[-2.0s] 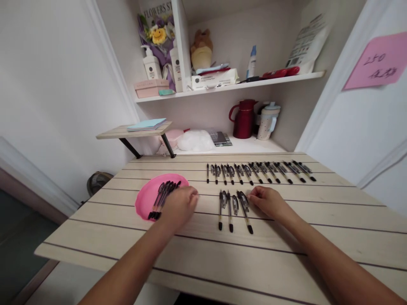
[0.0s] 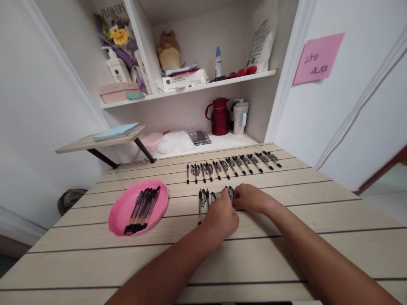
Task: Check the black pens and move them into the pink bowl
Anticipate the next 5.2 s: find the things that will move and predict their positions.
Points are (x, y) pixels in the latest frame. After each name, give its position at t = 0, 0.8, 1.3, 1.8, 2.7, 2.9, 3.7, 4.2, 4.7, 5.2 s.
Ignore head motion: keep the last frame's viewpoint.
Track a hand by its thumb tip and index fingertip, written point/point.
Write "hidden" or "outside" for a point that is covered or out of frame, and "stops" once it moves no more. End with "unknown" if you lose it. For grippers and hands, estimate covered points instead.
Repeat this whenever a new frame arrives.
left hand: (232, 214)/(229, 192) (230, 214)/(225, 192) (228, 205)/(227, 200) (229, 205)/(228, 201) (227, 195)/(231, 189) (224, 191)/(232, 192) (223, 194)/(232, 192) (224, 196)/(231, 189) stops
right hand: (236, 203)/(237, 205) (244, 199)/(243, 200) (241, 180)/(243, 178) (243, 170)/(244, 170) (232, 180)/(233, 183) (231, 181)/(232, 183) (233, 179)/(230, 180) (237, 176)/(231, 180) (236, 178)/(231, 177) (234, 181)/(235, 181)

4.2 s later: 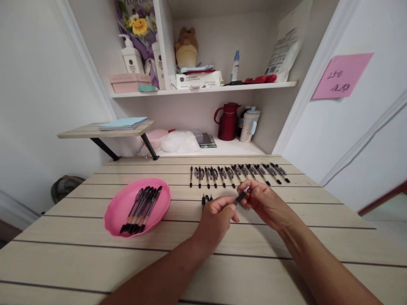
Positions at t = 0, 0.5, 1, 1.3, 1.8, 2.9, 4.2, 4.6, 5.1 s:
black pen: (237, 202) (237, 202) (237, 202) (237, 202) (236, 201) (225, 194) (236, 200) (234, 200) (232, 196)
clear pen cap with black clip: hidden hidden hidden hidden hidden (237, 199) (246, 187) (243, 188) (240, 187)
left hand: (234, 207)/(241, 200) (235, 208)/(240, 200) (234, 208)/(240, 199) (233, 207)/(239, 199) (233, 206)/(237, 198) (227, 200)/(229, 203) (234, 208)/(237, 217) (231, 208)/(233, 219) (227, 205)/(232, 202)
right hand: (252, 188)/(242, 190) (249, 190)/(243, 187) (247, 192)/(247, 192) (247, 191)/(243, 189) (245, 193)/(244, 192) (241, 203)/(239, 198) (244, 188)/(241, 185) (242, 189)/(239, 188) (253, 180)/(241, 178)

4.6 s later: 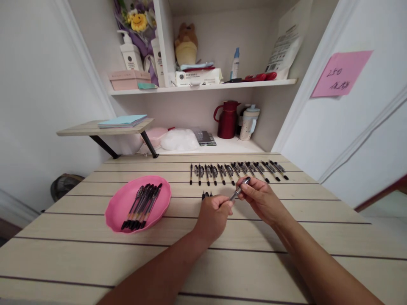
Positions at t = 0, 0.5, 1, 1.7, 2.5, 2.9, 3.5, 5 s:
black pen: (234, 196) (232, 192) (151, 181) (153, 194) (144, 206) (144, 206) (144, 206) hidden
black pen: hidden hidden (211, 216) (211, 216) (211, 200) (211, 201) (214, 195) (229, 207)
clear pen cap with black clip: (243, 185) (240, 183) (158, 170) (156, 189) hidden hidden hidden hidden
left hand: (231, 204)/(233, 215) (227, 201)/(231, 198) (150, 188)/(152, 191) (157, 199)/(156, 200) (215, 224)/(214, 219) (217, 226)/(218, 219) (215, 210)/(214, 197) (224, 218)/(225, 216)
right hand: (242, 185)/(239, 184) (253, 177)/(240, 175) (244, 183)/(235, 185) (237, 187)/(230, 189) (223, 219)/(213, 219) (225, 217)/(220, 220) (234, 197)/(234, 198) (241, 191)/(237, 179)

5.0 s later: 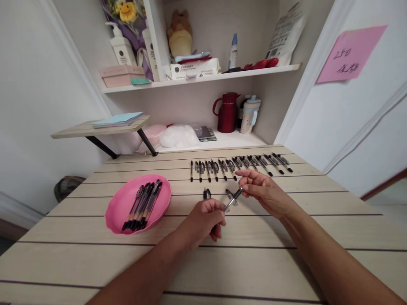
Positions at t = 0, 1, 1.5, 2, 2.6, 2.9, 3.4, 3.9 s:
black pen: (230, 203) (228, 200) (228, 201) (228, 200) (227, 201) (227, 200) (226, 200) (222, 193)
left hand: (226, 216)/(226, 214) (227, 208)/(229, 204) (227, 209)/(230, 204) (226, 208)/(229, 203) (226, 208)/(229, 202) (226, 208)/(228, 202) (225, 208)/(228, 202) (220, 204)/(222, 200)
right hand: (243, 187)/(238, 174) (242, 185)/(236, 182) (239, 187)/(238, 187) (239, 188)/(233, 185) (239, 188)/(236, 186) (239, 188)/(235, 185) (238, 188)/(235, 186) (227, 200)/(229, 192)

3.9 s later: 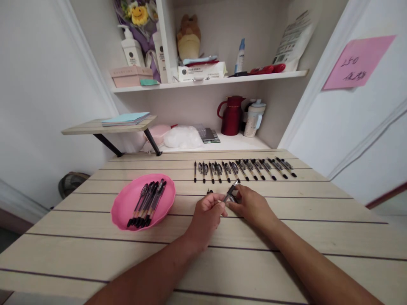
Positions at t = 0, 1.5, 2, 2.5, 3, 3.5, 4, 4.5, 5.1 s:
black pen: (228, 194) (231, 196) (228, 197) (222, 188) (145, 196) (144, 204) (144, 204) (144, 204) hidden
black pen: (208, 195) (208, 195) (208, 195) (208, 195) (208, 195) (208, 195) (206, 199) (201, 200) (220, 203)
clear pen cap with black clip: (234, 197) (238, 186) (237, 186) (231, 180) (149, 187) hidden hidden hidden hidden
left hand: (225, 205)/(227, 201) (227, 205)/(230, 202) (227, 206)/(230, 204) (216, 196)/(221, 192) (144, 199)/(144, 204) (198, 214)/(197, 208) (204, 221)/(205, 206) (201, 207)/(202, 194) (215, 216)/(219, 216)
right hand: (231, 201)/(233, 194) (239, 188)/(234, 183) (237, 190)/(233, 185) (244, 186)/(236, 181) (234, 193)/(227, 192) (228, 197)/(225, 196) (216, 212)/(210, 214) (224, 208)/(218, 209) (242, 182)/(242, 179)

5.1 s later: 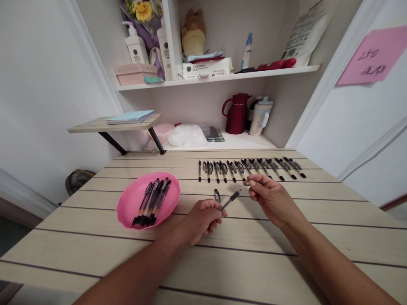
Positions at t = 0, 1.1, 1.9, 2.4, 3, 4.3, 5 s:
black pen: (227, 203) (228, 202) (228, 204) (228, 204) (227, 204) (217, 199) (210, 195)
clear pen cap with black clip: (217, 196) (217, 196) (217, 196) (217, 196) (217, 196) (217, 196) (223, 180)
left hand: (222, 216)/(226, 216) (224, 215)/(226, 216) (227, 217)/(222, 214) (229, 218)/(222, 214) (229, 218)/(222, 214) (219, 204)/(220, 205) (212, 196)/(216, 197)
right hand: (250, 182)/(249, 179) (242, 188)/(241, 181) (243, 188)/(238, 187) (242, 189)/(240, 190) (241, 191)/(238, 190) (230, 186)/(230, 193) (223, 176)/(223, 175)

